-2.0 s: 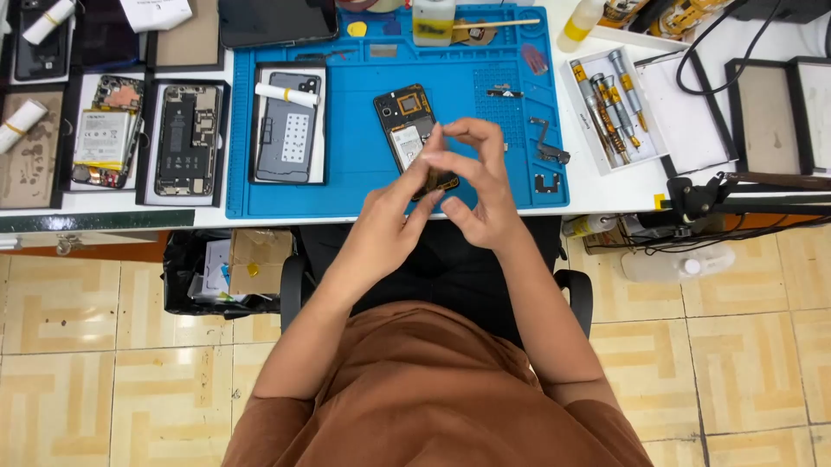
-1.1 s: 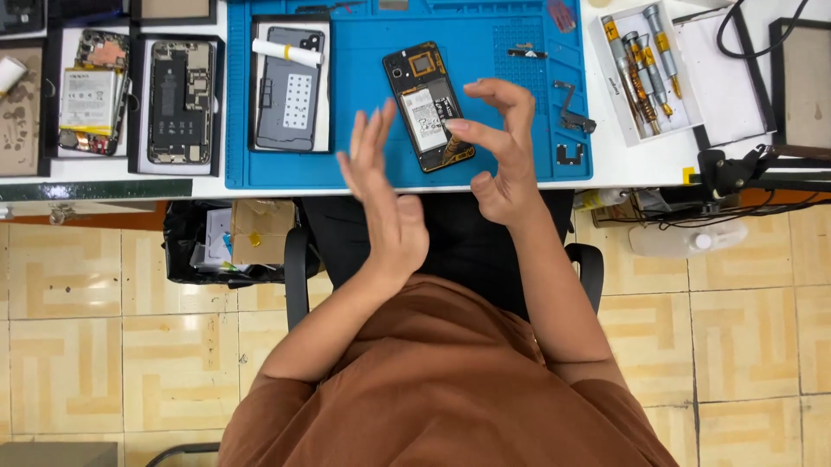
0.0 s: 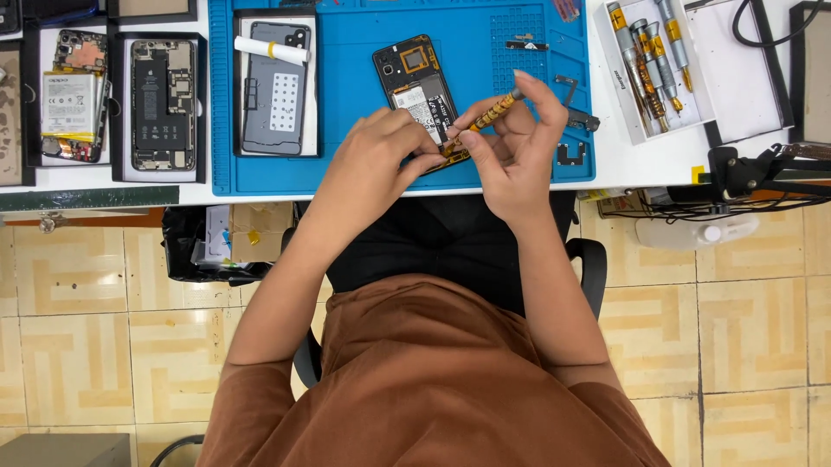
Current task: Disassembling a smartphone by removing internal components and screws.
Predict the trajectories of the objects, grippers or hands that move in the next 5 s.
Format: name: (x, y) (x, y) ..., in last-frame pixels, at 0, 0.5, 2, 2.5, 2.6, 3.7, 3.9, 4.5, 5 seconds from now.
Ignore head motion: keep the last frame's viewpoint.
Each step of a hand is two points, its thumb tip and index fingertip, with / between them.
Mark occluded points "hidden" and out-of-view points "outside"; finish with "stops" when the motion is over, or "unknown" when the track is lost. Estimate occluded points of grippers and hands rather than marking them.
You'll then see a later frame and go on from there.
precision screwdriver wrapped in gold tape: (487, 117) (454, 134) (452, 138) (462, 135) (463, 134) (515, 102) (518, 102) (529, 99) (496, 106)
left hand: (441, 163)/(430, 157) (275, 113)/(274, 101) (427, 157)/(439, 79) (377, 179)/(407, 144) (414, 184)/(399, 105) (449, 157)/(448, 149) (453, 150)/(442, 146) (433, 137)/(442, 143) (394, 121)/(398, 124)
right hand: (466, 131)/(513, 83) (442, 143)/(459, 115) (476, 152)/(463, 121) (480, 145)/(464, 112) (476, 150)/(464, 114) (489, 113)/(549, 66) (492, 110)/(557, 65) (499, 106)/(569, 61) (473, 121)/(524, 70)

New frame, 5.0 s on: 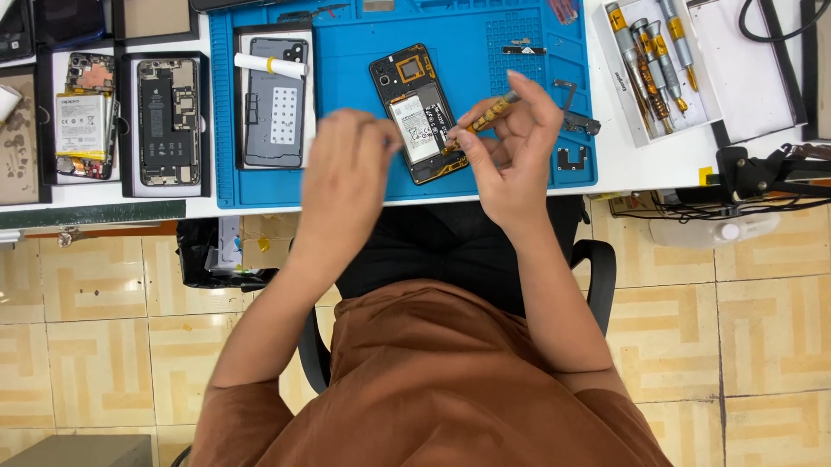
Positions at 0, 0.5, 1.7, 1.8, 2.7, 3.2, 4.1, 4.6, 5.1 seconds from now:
precision screwdriver wrapped in gold tape: (486, 118) (458, 126) (426, 156) (423, 156) (429, 160) (440, 147) (490, 117) (497, 111) (489, 110)
left hand: (386, 134)/(389, 138) (264, 120)/(260, 126) (424, 176)/(434, 111) (439, 169)/(447, 109) (393, 206)/(350, 123) (363, 232)/(394, 191) (433, 152)/(424, 153) (422, 147)/(421, 154) (394, 166)/(384, 147)
right hand: (464, 132)/(511, 82) (439, 144)/(468, 98) (435, 197)/(420, 130) (441, 212)/(419, 136) (459, 200)/(429, 140) (430, 163)/(441, 126) (459, 133)/(519, 78) (470, 125)/(532, 74) (462, 122)/(522, 76)

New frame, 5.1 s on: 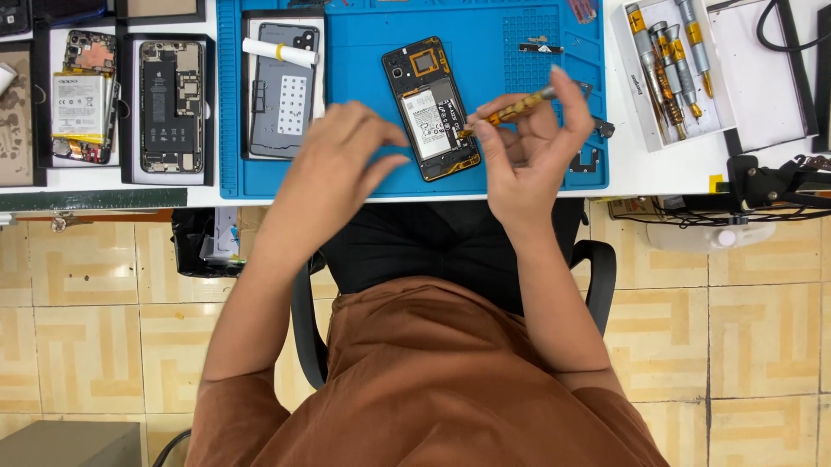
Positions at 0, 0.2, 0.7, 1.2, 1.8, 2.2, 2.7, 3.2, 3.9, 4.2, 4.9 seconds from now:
precision screwdriver wrapped in gold tape: (512, 110) (528, 107) (536, 106) (536, 106) (533, 106) (529, 108) (456, 125) (442, 142) (428, 147) (434, 140) (412, 154)
left hand: (409, 163)/(399, 143) (441, 167)/(442, 154) (432, 150)/(440, 155) (434, 156)/(444, 154) (429, 153)/(440, 153) (435, 146)/(440, 146) (265, 109)/(257, 111) (256, 117)/(253, 112) (371, 159)/(380, 144) (383, 159)/(389, 145) (409, 173)/(415, 135)
right hand: (481, 121)/(550, 76) (496, 114)/(577, 74) (502, 114)/(585, 68) (501, 116)/(580, 71) (498, 116)/(581, 74) (498, 117)/(577, 75) (440, 148)/(472, 96) (426, 159)/(441, 115) (418, 158)/(432, 122) (422, 158)/(441, 110) (405, 186)/(402, 120)

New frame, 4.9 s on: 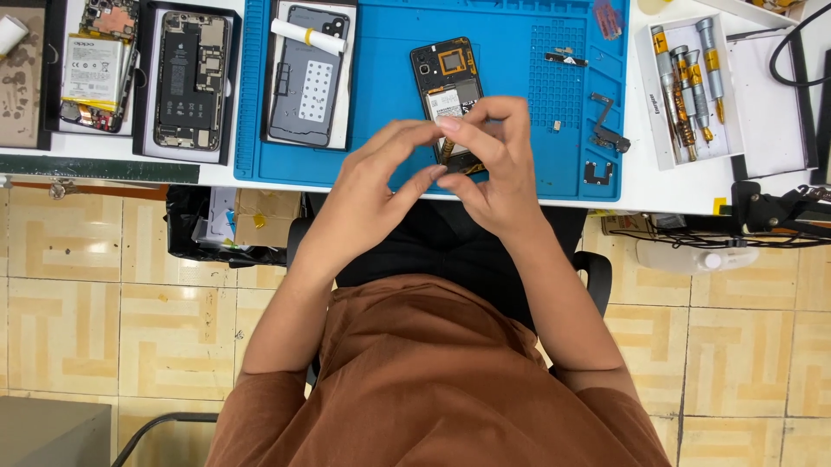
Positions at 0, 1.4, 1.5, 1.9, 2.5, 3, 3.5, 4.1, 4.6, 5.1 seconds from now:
precision screwdriver wrapped in gold tape: (445, 148) (450, 163) (448, 169) (448, 172) (467, 137) (490, 129) (484, 144) (472, 155) (474, 152) (455, 161)
left hand: (439, 167)/(450, 129) (438, 301)/(459, 236) (390, 245)/(379, 162) (431, 263)/(420, 180) (413, 175)/(418, 160) (438, 165)/(441, 156) (439, 160)/(433, 155) (436, 158)/(431, 156) (439, 157)/(434, 158) (367, 110)/(367, 112)
right hand: (436, 179)/(441, 113) (493, 208)/(457, 143) (479, 222)/(445, 147) (474, 227)/(444, 150) (462, 152)/(490, 97) (472, 140)/(529, 83) (468, 156)/(517, 102) (457, 169)/(486, 126) (459, 164)/(490, 120) (442, 171)/(463, 152)

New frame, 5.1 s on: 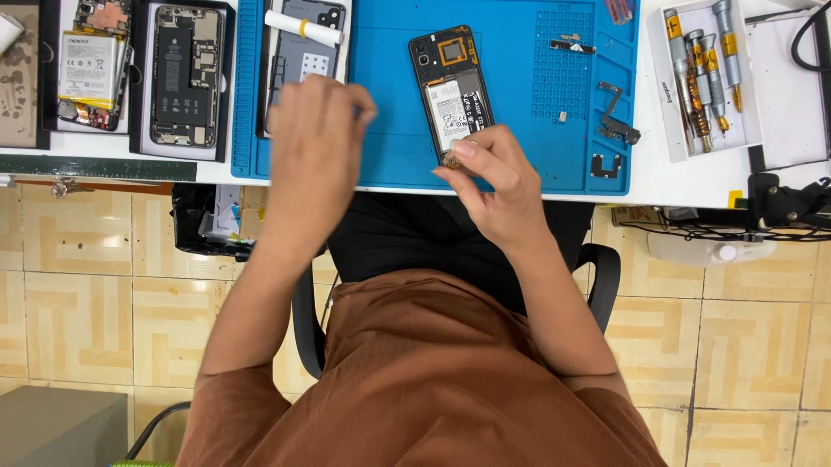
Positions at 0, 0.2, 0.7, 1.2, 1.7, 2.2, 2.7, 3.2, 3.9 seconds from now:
precision screwdriver wrapped in gold tape: (453, 158) (456, 148) (450, 157) (460, 161) (460, 158) (466, 162) (489, 135) (509, 125) (516, 103)
left hand: (362, 107)/(362, 109) (277, 76)/(270, 75) (340, 122)/(350, 93) (361, 215)/(411, 192) (417, 244)/(406, 131) (393, 224)/(395, 147) (436, 170)/(448, 164) (450, 178)/(448, 170) (448, 168)/(447, 175)
right hand: (441, 168)/(460, 150) (451, 167)/(460, 128) (439, 166)/(449, 150) (472, 173)/(457, 139) (471, 175)/(458, 136) (475, 177)/(463, 138) (477, 146)/(517, 92) (488, 141)/(540, 88) (498, 109)/(552, 47)

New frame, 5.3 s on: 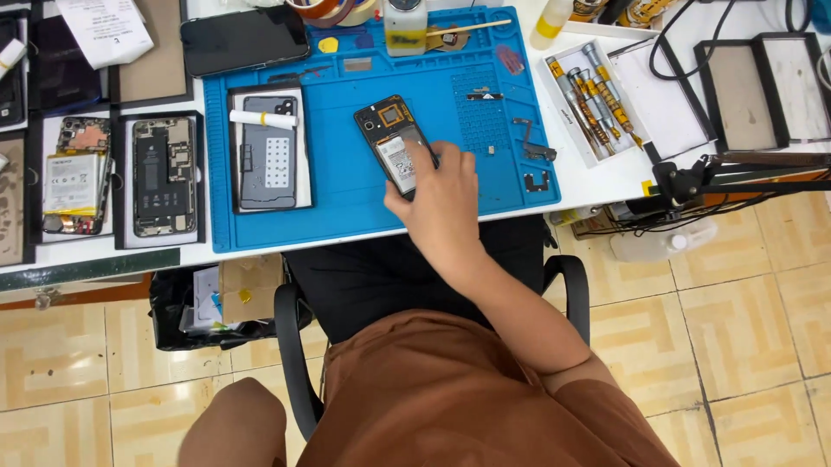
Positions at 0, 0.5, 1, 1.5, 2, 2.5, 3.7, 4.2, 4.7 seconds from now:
black smartphone with back cover removed: (397, 145) (434, 157) (457, 181) (449, 224) (390, 163) (402, 157) (407, 160) (399, 155) (406, 168)
right hand: (392, 185)/(408, 144) (468, 200)/(449, 149) (495, 209)/(456, 183) (471, 216)/(433, 218) (443, 218)/(431, 204) (443, 219)/(436, 207) (443, 220)/(438, 211) (435, 211)/(429, 193) (430, 170)/(430, 146)

